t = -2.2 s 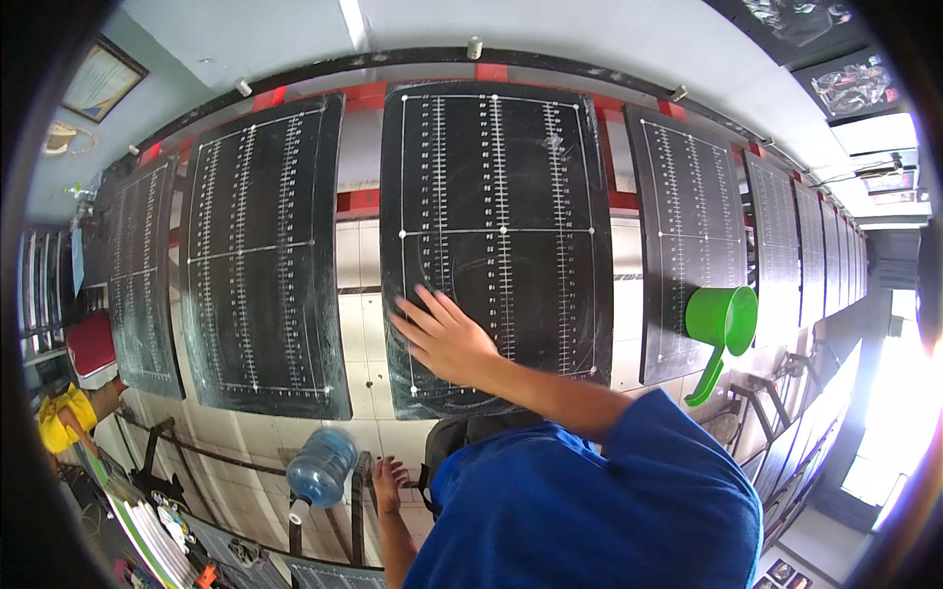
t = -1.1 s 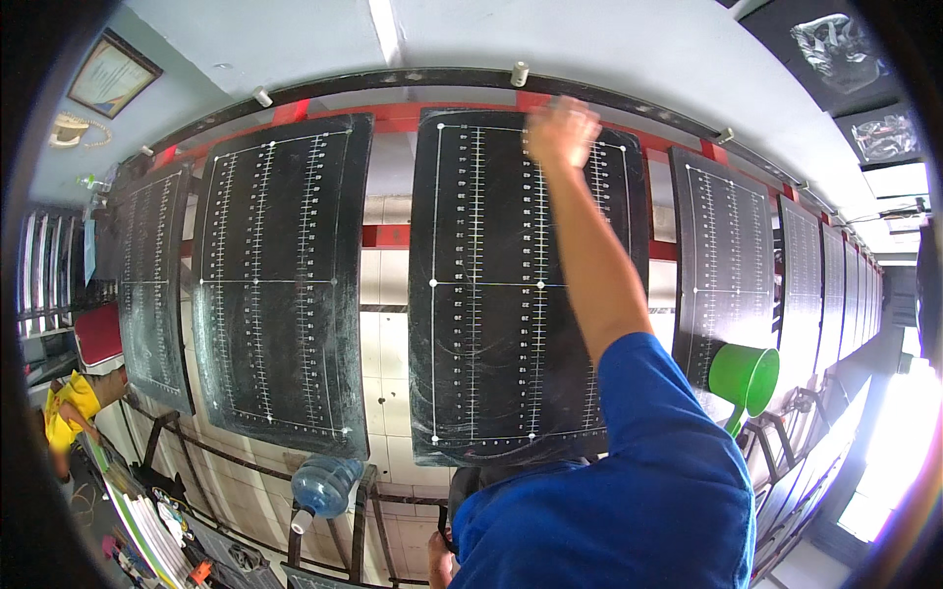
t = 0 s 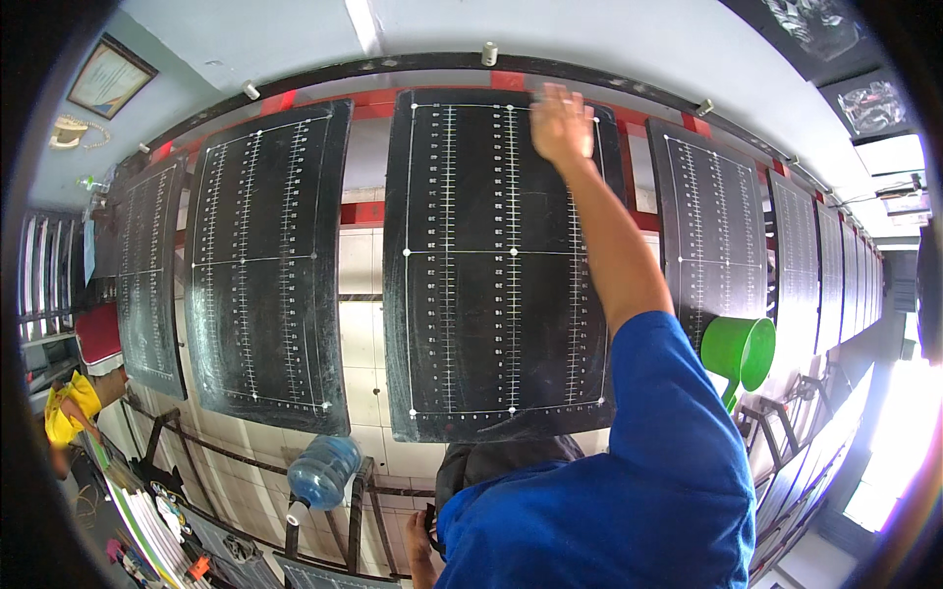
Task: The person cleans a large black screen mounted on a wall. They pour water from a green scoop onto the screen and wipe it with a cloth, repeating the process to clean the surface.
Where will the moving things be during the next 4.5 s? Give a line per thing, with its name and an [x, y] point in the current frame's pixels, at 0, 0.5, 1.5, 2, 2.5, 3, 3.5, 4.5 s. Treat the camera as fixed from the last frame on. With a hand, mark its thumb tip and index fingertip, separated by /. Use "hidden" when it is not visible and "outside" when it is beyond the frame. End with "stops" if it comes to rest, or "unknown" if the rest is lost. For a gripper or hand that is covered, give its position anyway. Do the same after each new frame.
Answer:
green plastic scoop: [737, 352] [737, 352] [737, 352] [757, 339] [819, 311] stops
small dark scrubbing cloth: hidden [603, 368] [629, 406] [707, 426] [811, 369] [812, 299] [800, 300] [823, 285]
left hand: [419, 510]/[428, 512] [401, 477]/[409, 475] [610, 425]/[609, 422] [731, 393]/[723, 389] [801, 348]/[796, 343] [807, 342]/[796, 335] [762, 399]/[754, 396] [608, 441]/[599, 440]
right hand: [538, 109]/[550, 86] [595, 379]/[614, 351] [648, 398]/[633, 386] [716, 420]/[705, 409] [820, 366]/[813, 354] [816, 298]/[811, 288] [806, 300]/[801, 295] [821, 282]/[826, 271]

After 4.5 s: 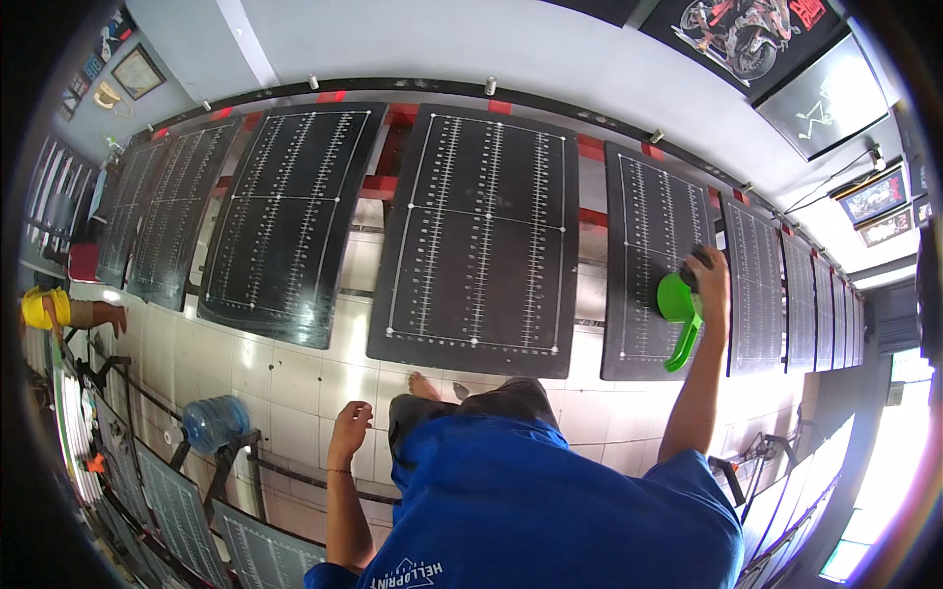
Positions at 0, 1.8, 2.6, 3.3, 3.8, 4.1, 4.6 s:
small dark scrubbing cloth: [697, 265] hidden hidden hidden hidden [571, 140] hidden
right hand: [689, 260]/[701, 247] [442, 140]/[454, 122] [436, 117]/[442, 100] [543, 309]/[554, 281] [555, 159]/[570, 144] [557, 163]/[567, 147] [460, 343]/[486, 316]

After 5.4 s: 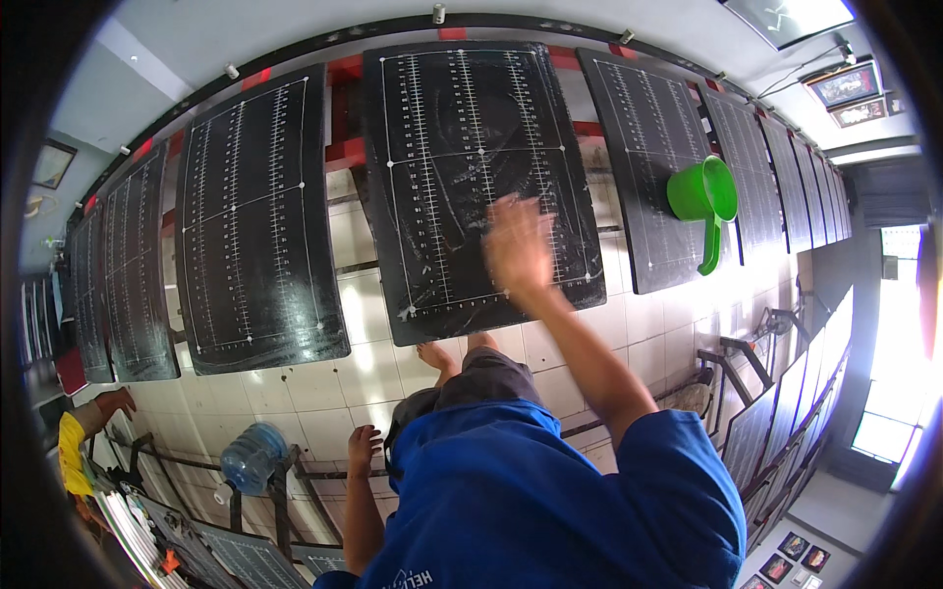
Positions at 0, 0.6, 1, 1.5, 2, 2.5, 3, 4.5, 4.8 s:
left hand: [369, 426]/[374, 427] [374, 418]/[379, 420] [376, 423]/[381, 423] [394, 448]/[401, 448] [394, 426]/[401, 426] [401, 444]/[407, 443] [410, 436]/[417, 438] [376, 413]/[381, 415] [362, 425]/[367, 426]
right hand: [486, 239]/[494, 207] [517, 198]/[532, 169] [563, 271]/[577, 236] [386, 106]/[393, 79] [549, 271]/[551, 237] [384, 240]/[372, 210] [433, 324]/[416, 290] [430, 294]/[442, 257] [430, 320]/[425, 284]

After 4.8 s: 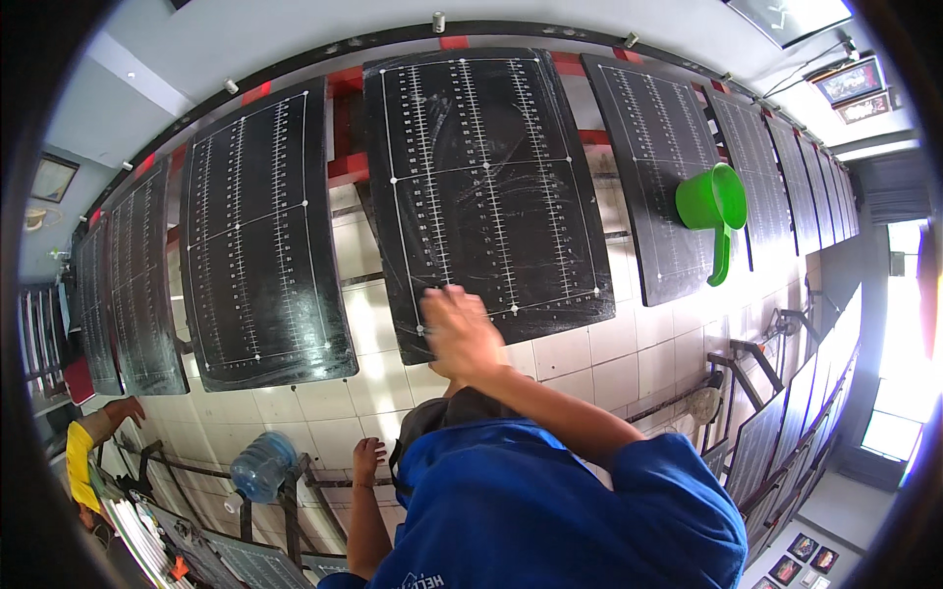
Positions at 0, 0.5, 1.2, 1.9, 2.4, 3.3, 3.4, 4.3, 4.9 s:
left hand: [373, 438]/[378, 439] [375, 434]/[381, 433] [405, 454]/[409, 454] [421, 469]/[426, 469] [409, 447]/[416, 445] [398, 447]/[403, 447] [395, 437]/[401, 438] [390, 450]/[394, 451] [414, 468]/[423, 471]
right hand: [438, 337]/[431, 301] [445, 286]/[446, 245] [511, 115]/[524, 94] [501, 177]/[509, 146] [419, 276]/[405, 241] [548, 118]/[558, 96] [571, 204]/[583, 176] [474, 330]/[483, 291] [404, 283]/[398, 250]

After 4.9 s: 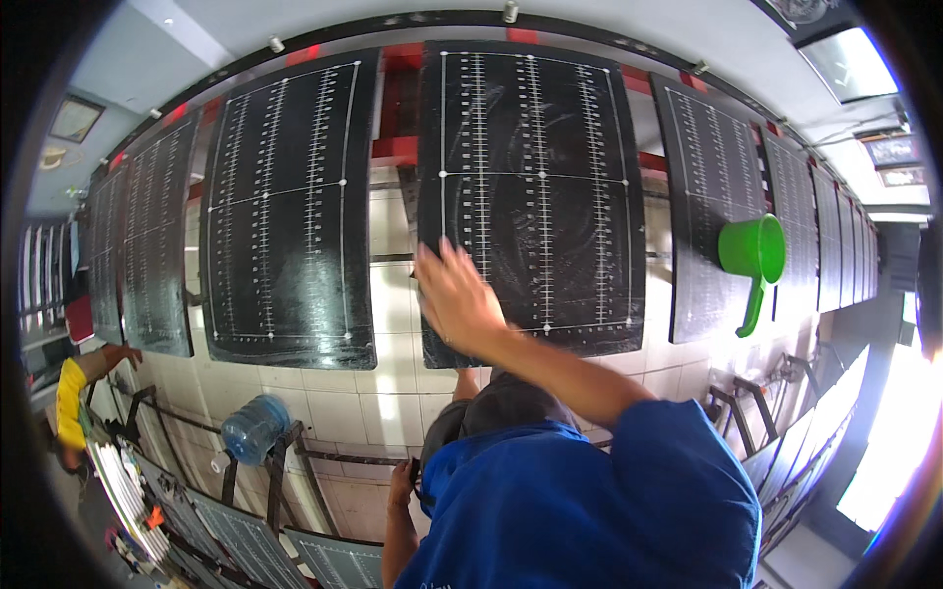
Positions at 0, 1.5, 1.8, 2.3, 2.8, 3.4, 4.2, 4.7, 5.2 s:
green plastic scoop: [751, 247] [751, 247] [751, 247] [751, 247] [751, 247] [751, 247] [751, 247] [781, 255] [817, 262]
small dark scrubbing cloth: hidden hidden hidden hidden hidden hidden [685, 354] [799, 320] [812, 257]
left hand: [408, 458]/[416, 461] [428, 465]/[431, 465] [412, 443]/[418, 443] [419, 454]/[428, 460] outside/[382, 576] outside [728, 311]/[710, 293] [769, 305]/[764, 301] [806, 301]/[797, 296]
right hand: [436, 281]/[436, 245] [537, 51]/[563, 40] [424, 232]/[423, 193] [466, 50]/[475, 31] [620, 245]/[638, 217] [405, 337]/[400, 309] [696, 346]/[686, 336] [808, 311]/[801, 302] [813, 261]/[808, 257]

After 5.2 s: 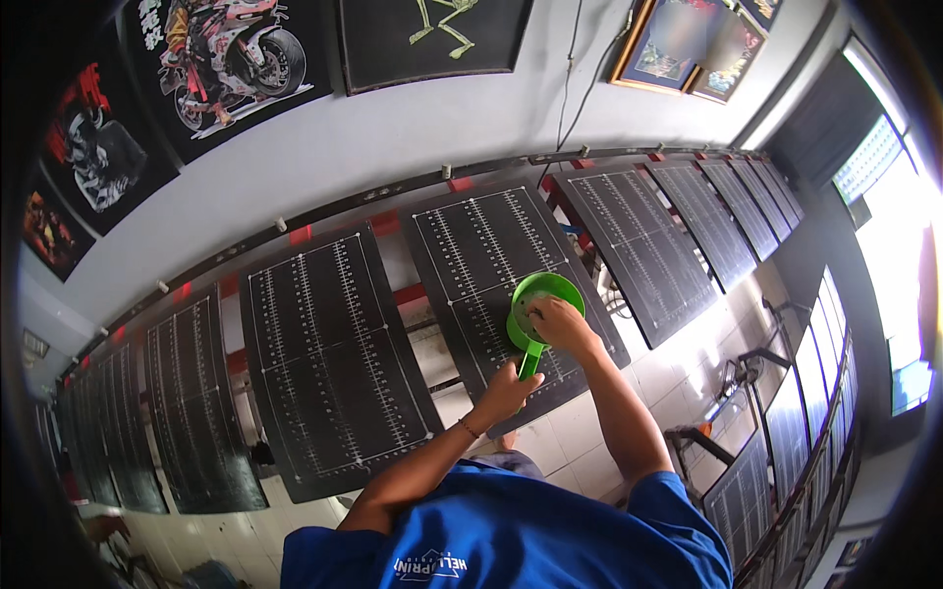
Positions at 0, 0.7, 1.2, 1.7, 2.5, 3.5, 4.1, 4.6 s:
small dark scrubbing cloth: [532, 309] [529, 325] [412, 340] hidden hidden hidden hidden hidden
left hand: [541, 378]/[531, 377] [469, 447]/[467, 443] [377, 528]/[380, 525] outside [398, 586]/[407, 586] [389, 588]/outside [383, 574]/[386, 574] [375, 578]/[382, 578]
right hand: [534, 315]/[530, 313] [533, 309]/[538, 311] [414, 326]/[407, 313] [382, 348]/[387, 319] [269, 265]/[282, 242] [365, 229]/[369, 212] [393, 358]/[405, 327] [313, 403]/[303, 374]

